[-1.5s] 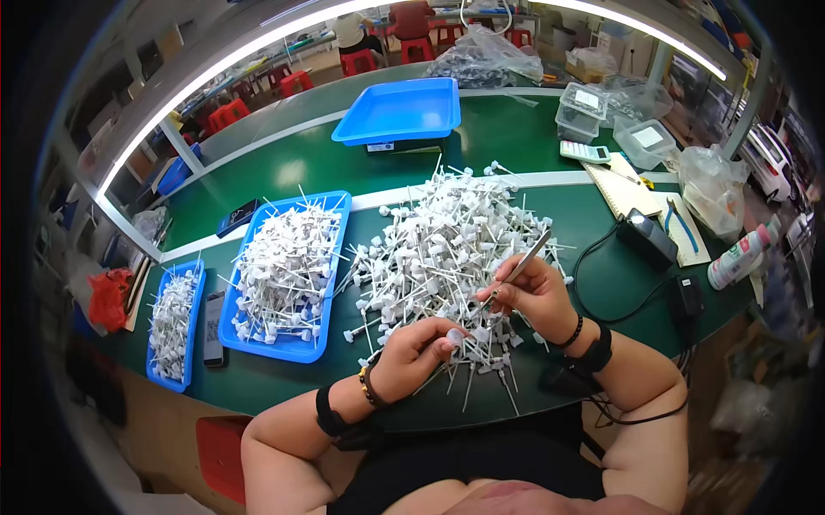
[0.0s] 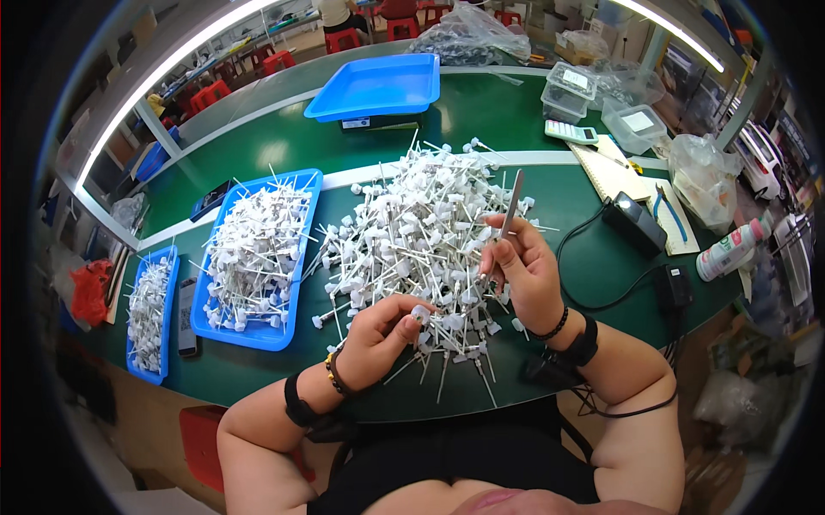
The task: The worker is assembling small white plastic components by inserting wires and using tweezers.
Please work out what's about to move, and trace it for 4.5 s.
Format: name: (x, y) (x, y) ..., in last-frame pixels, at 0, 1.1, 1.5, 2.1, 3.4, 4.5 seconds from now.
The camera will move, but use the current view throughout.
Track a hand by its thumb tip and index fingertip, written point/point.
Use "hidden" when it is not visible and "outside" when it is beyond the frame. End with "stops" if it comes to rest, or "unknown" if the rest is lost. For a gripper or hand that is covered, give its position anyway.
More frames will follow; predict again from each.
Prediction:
metal tweezers: (505, 227) (504, 219) (497, 217) (495, 222) (506, 179) (526, 151)
left hand: (417, 319)/(430, 311) (416, 323)/(427, 313) (415, 324)/(426, 315) (412, 320)/(425, 311) (400, 318)/(416, 312) (404, 318)/(418, 311)
right hand: (499, 242)/(487, 227) (506, 229)/(486, 212) (489, 239)/(480, 211) (490, 238)/(477, 216) (513, 163)/(500, 176) (529, 156)/(524, 133)

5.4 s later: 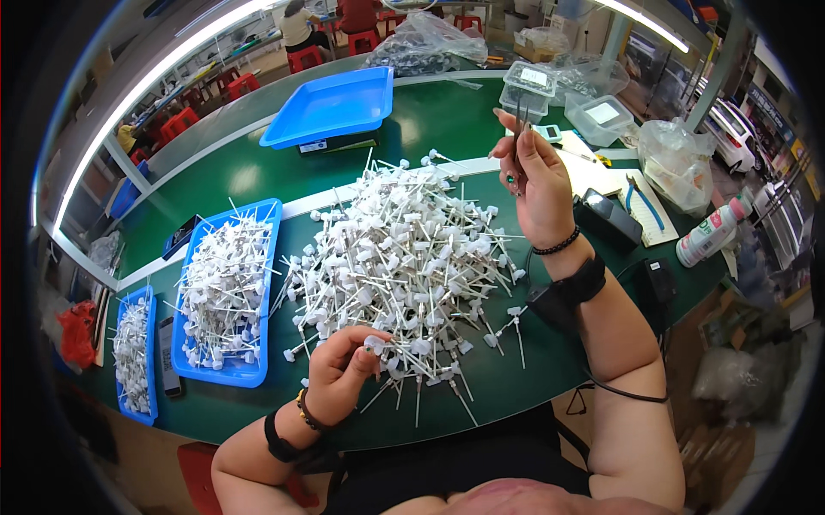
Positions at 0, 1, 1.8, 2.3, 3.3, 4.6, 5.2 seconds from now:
metal tweezers: (518, 139) (463, 175) (447, 188) (447, 199) (404, 255) (415, 195) (416, 196)
white plastic component with wire stem: (375, 345) (375, 345) (376, 346) (330, 249) (358, 260) (368, 257) (369, 258)
left hand: (370, 350)/(385, 339) (369, 349)/(385, 341) (371, 353)/(386, 340) (312, 246)/(356, 252) (329, 255)/(383, 264) (341, 251)/(391, 264) (344, 253)/(393, 264)
right hand: (527, 132)/(501, 126) (467, 167)/(446, 181) (452, 187)/(437, 201) (454, 202)/(438, 203) (418, 279)/(410, 257) (415, 206)/(410, 191) (415, 208)/(409, 192)

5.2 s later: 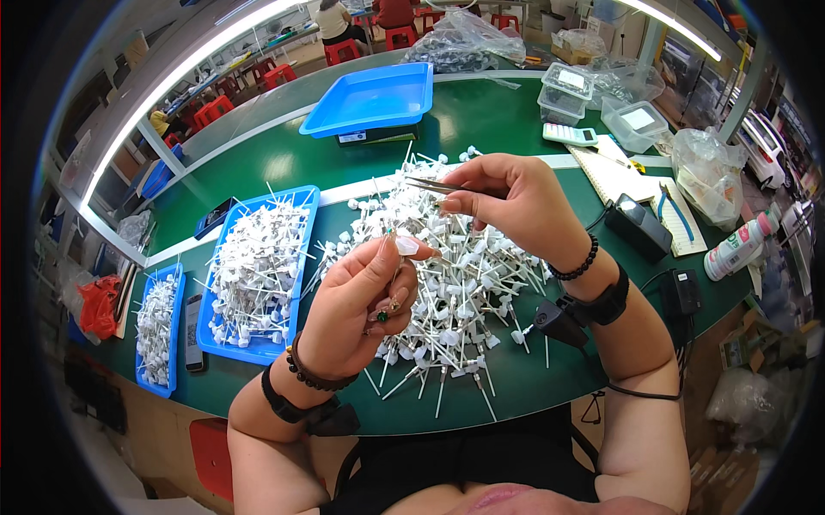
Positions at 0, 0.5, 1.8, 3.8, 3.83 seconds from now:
metal tweezers: (454, 189) (453, 190) (465, 190) (430, 248) (428, 245)
white plastic component with wire stem: (406, 246) (408, 247) (411, 243) (327, 239) (328, 238)
left hand: (383, 239)/(429, 254) (383, 240)/(430, 255) (390, 238)/(433, 253) (312, 287)/(301, 267) (312, 286)/(302, 267)
right hand: (453, 201)/(448, 185) (452, 202)/(445, 186) (463, 198)/(462, 190) (427, 276)/(413, 237) (428, 273)/(414, 235)

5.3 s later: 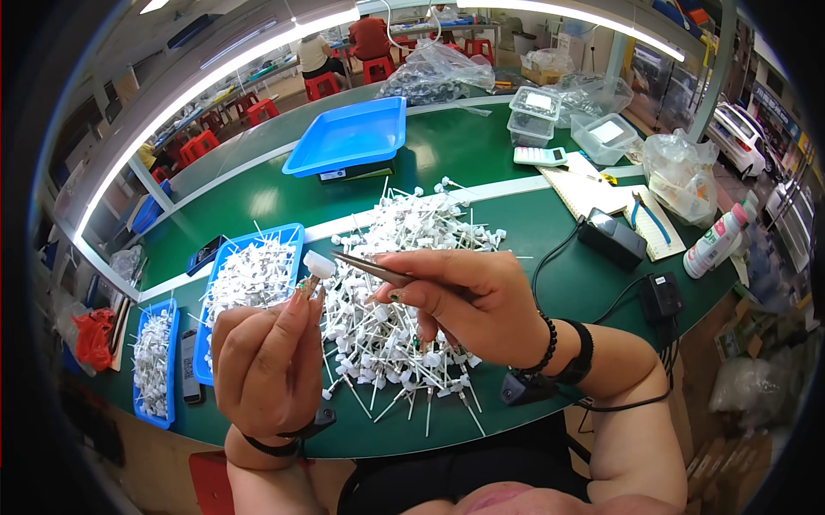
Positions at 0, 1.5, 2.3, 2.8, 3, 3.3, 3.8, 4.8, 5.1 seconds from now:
left hand: (312, 306)/(302, 293) (310, 309)/(301, 294) (312, 309)/(305, 296) (314, 306)/(306, 290) (313, 308)/(305, 293) (316, 306)/(309, 290) (314, 304)/(306, 287) (308, 286)/(297, 269) (312, 288)/(301, 271)

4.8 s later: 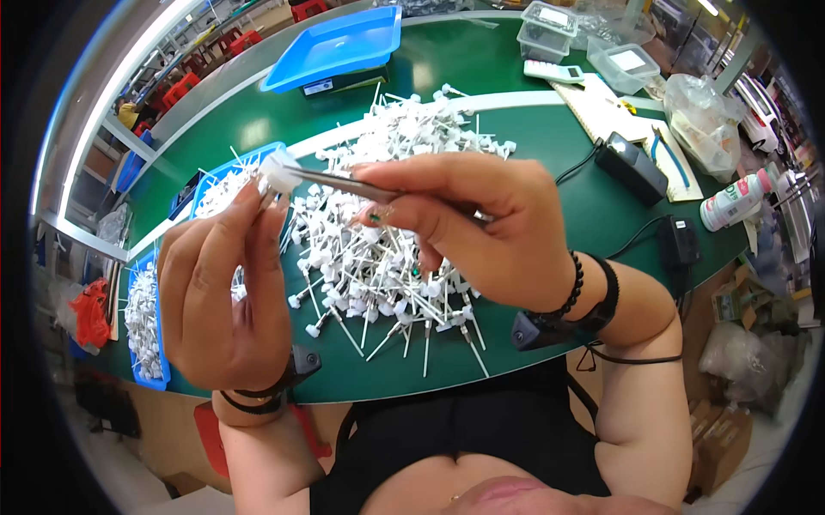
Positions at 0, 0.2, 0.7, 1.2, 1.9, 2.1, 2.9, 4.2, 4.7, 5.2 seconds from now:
metal tweezers: (384, 196) (382, 203) (386, 186) (484, 93) (500, 97) (505, 108) (499, 100) (497, 103) (519, 76) (508, 103)
white plastic component with wire stem: (278, 175) (282, 185) (255, 180) hidden hidden hidden hidden hidden hidden hidden
left hand: (264, 217)/(243, 196) (269, 219)/(250, 198) (229, 209)/(224, 193) outside outside/(298, 509) (279, 474)/outside outside/(314, 485) (313, 487)/(299, 464) (337, 500)/(312, 470) (331, 485)/(311, 477)
right hand: (396, 208)/(364, 178) (397, 216)/(366, 188) (392, 199)/(368, 174) (488, 96)/(481, 93) (498, 98)/(488, 97) (503, 105)/(493, 105) (503, 103)/(494, 102) (502, 105)/(492, 103) (522, 77)/(510, 76) (510, 106)/(502, 105)

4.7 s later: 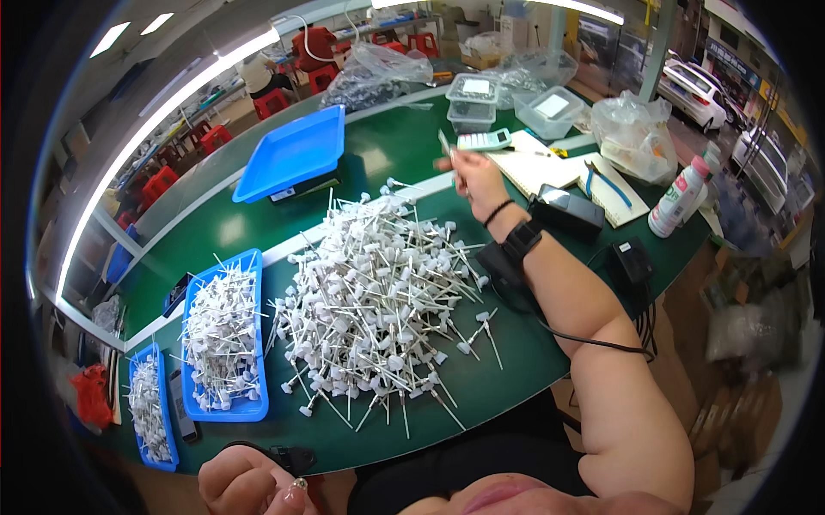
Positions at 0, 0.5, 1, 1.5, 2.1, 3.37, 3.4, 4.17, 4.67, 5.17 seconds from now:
metal tweezers: (449, 152) (446, 178) (440, 178) stops
left hand: outside/(299, 500) (314, 510)/(300, 507) outside/(293, 502) (321, 465)/(332, 455) outside/(450, 462) (364, 470)/(411, 428) (365, 469)/(411, 428) (360, 450)/(394, 422) (356, 440)/(388, 421) (363, 424)/(393, 416)
right hand: (451, 153)/(441, 154) (449, 180)/(442, 181) stops

